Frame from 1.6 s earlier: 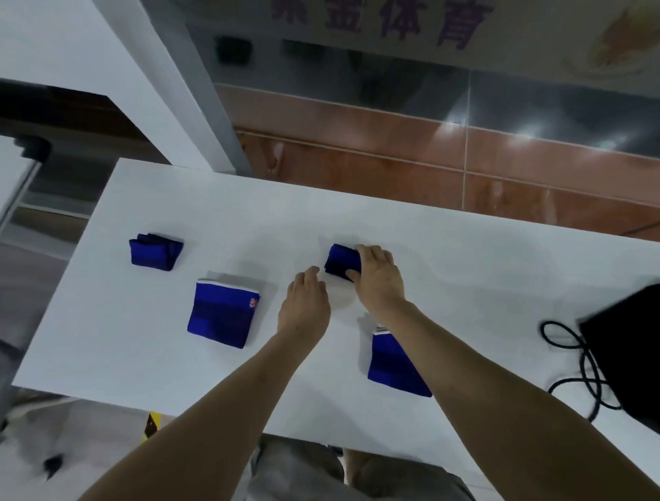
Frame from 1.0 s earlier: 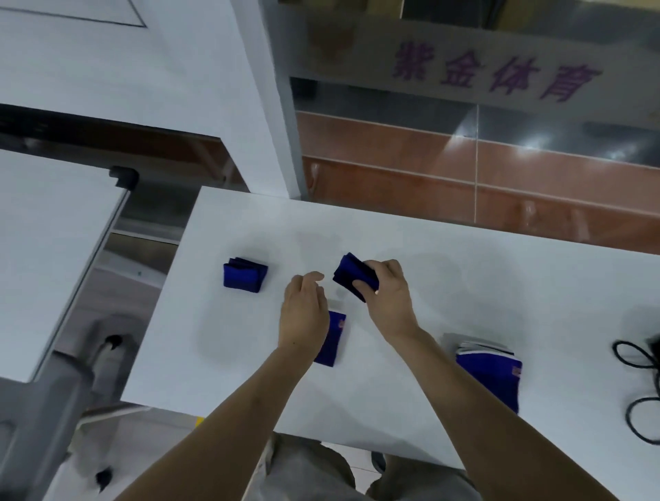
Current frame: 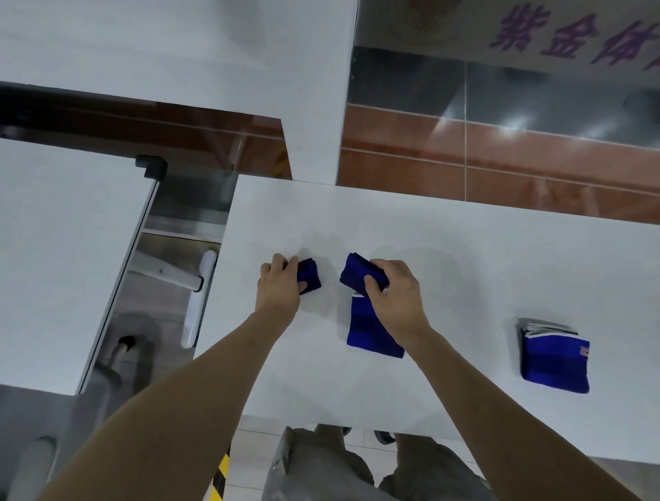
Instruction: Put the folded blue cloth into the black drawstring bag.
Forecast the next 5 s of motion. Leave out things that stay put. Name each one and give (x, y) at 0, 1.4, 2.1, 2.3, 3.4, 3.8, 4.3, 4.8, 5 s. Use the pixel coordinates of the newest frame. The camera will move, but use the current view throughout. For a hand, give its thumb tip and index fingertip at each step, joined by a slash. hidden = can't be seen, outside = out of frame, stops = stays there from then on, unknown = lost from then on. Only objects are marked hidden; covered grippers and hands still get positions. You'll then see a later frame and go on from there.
small folded blue cloth: (364, 275) outside outside outside outside outside outside outside outside
small folded blue cloth: (305, 276) outside outside outside outside outside hidden hidden hidden
left hand: (299, 280)/(294, 263) outside outside outside outside outside outside outside outside
right hand: (372, 276)/(371, 263) outside outside outside outside outside outside outside outside

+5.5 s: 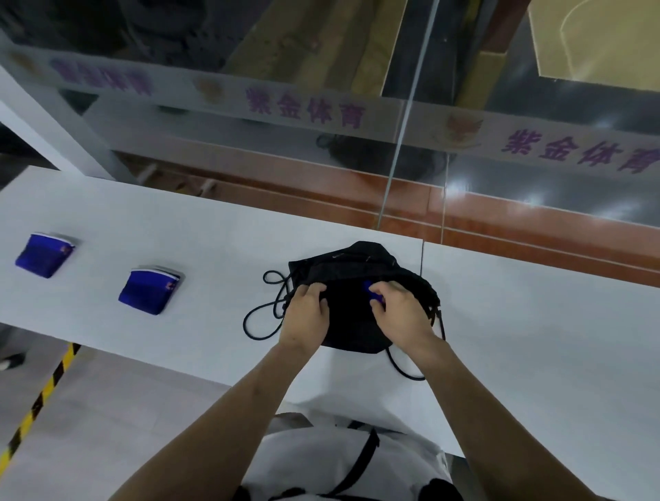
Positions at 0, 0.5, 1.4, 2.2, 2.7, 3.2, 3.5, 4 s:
folded blue cloth with white trim: (44, 255) (44, 255) (44, 255) (44, 255) (53, 261) (70, 268) (65, 275) (64, 285)
folded blue cloth with white trim: (148, 290) (148, 290) (148, 290) (130, 286) (88, 277) (69, 274) (65, 277) (63, 282)
left hand: (320, 298)/(323, 287) (187, 328)/(194, 312) (61, 305)/(71, 295) (50, 266)/(60, 259) (16, 245)/(29, 233) (35, 269)/(50, 240) (30, 277)/(37, 253) (32, 265)/(34, 264)
right hand: (373, 301)/(371, 290) (250, 329)/(250, 319) (133, 292)/(139, 280) (132, 285)/(156, 269) (94, 276)/(112, 267) (81, 272)/(87, 268) (74, 277)/(82, 271) (70, 283)/(82, 278)

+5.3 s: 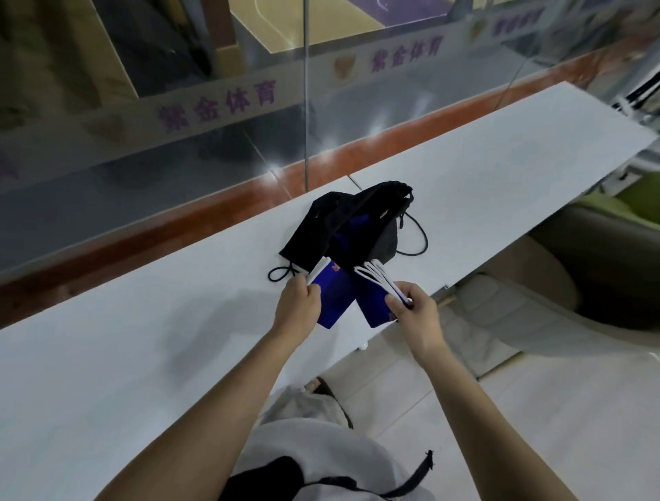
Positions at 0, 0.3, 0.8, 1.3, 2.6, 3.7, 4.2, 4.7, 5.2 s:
folded blue cloth with white trim: (331, 292) (340, 247) (344, 233) (340, 223) (341, 223) (359, 214) (343, 218) (346, 216) (343, 208)
folded blue cloth with white trim: (379, 294) (388, 232) (374, 194) (379, 181) (370, 211) hidden (390, 184) stops
left hand: (311, 290)/(313, 294) (321, 248)/(324, 251) (329, 240)/(331, 236) (333, 233)/(334, 227) (326, 232)/(326, 228) (322, 218)/(324, 227) (328, 207)/(330, 215) (332, 215)/(323, 224) (308, 205)/(316, 216)
right hand: (393, 301)/(388, 293) (401, 238)/(394, 230) (387, 187)/(376, 185) (383, 180)/(373, 177) (371, 210)/(361, 204) (362, 209)/(363, 208) (347, 227)/(341, 224) (394, 190)/(392, 177) (396, 170)/(402, 183)

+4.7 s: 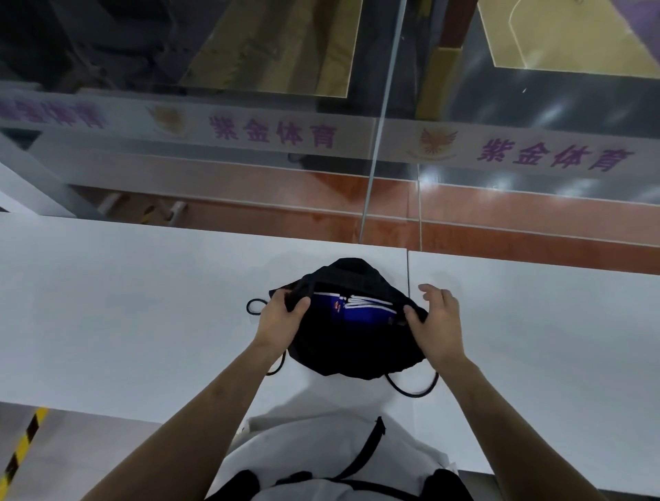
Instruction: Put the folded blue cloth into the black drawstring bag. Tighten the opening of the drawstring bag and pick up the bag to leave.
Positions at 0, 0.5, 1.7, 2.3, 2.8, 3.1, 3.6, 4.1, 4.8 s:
black drawstring bag: (351, 322) (349, 320) (324, 311) (315, 302) (316, 311) (318, 305) (310, 290) (310, 293) (304, 304)
left hand: (306, 296)/(298, 297) (279, 274)/(285, 288) (235, 286)/(247, 276) (208, 249)/(210, 269) (258, 256)/(251, 283) (249, 256)/(253, 278) (211, 225)/(218, 235) (194, 227)/(191, 241) (241, 276)/(231, 270)
right hand: (410, 309)/(422, 293) (415, 293)/(416, 311) (415, 293)/(413, 297) (438, 286)/(433, 294) (395, 293)/(392, 283) (410, 283)/(404, 283) (425, 254)/(436, 280) (446, 251)/(446, 275) (345, 270)/(349, 259)

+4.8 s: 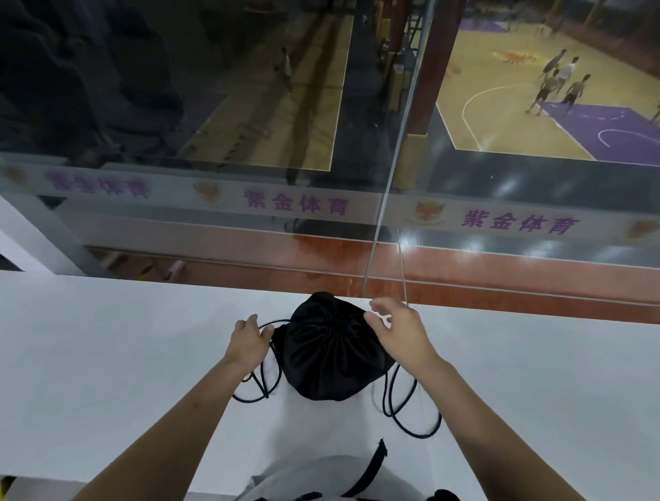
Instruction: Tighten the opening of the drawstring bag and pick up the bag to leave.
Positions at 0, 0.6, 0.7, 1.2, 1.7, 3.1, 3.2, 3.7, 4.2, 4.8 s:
black drawstring bag: (332, 347) (312, 356) (310, 361) outside outside hidden hidden hidden hidden hidden
left hand: (268, 325)/(255, 320) (266, 332)/(264, 321) (263, 338)/(263, 326) (217, 426)/(225, 394) outside unknown
right hand: (368, 315)/(370, 306) (320, 351)/(327, 316) (319, 356)/(327, 324) (326, 466)/(349, 416) outside unknown

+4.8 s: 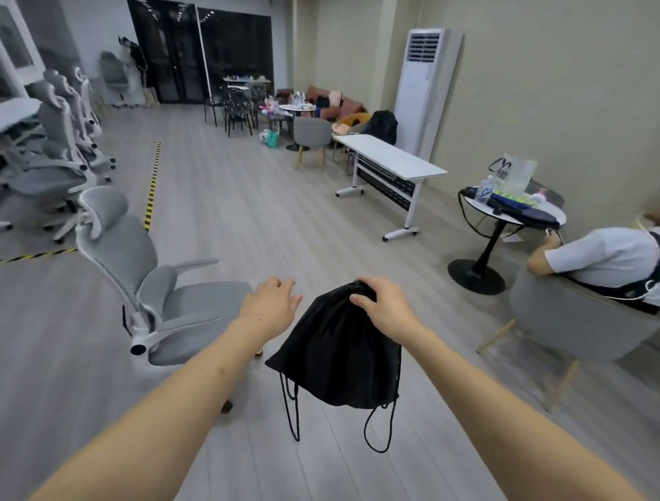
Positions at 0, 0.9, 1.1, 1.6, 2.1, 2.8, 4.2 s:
black drawstring bag: (340, 348) (334, 183) (326, 170) (314, 141) (318, 125) (340, 107) (385, 115)
left hand: (296, 293)/(290, 284) (311, 163)/(307, 164) (304, 152)/(301, 154) (302, 128)/(301, 129) (305, 115)/(304, 116) (333, 101)/(334, 102) (383, 113)/(384, 115)
right hand: (353, 295)/(353, 292) (335, 162)/(335, 161) (328, 151)/(328, 151) (321, 127)/(321, 127) (323, 112)/(324, 111) (348, 95)/(349, 94) (393, 105)/(394, 105)

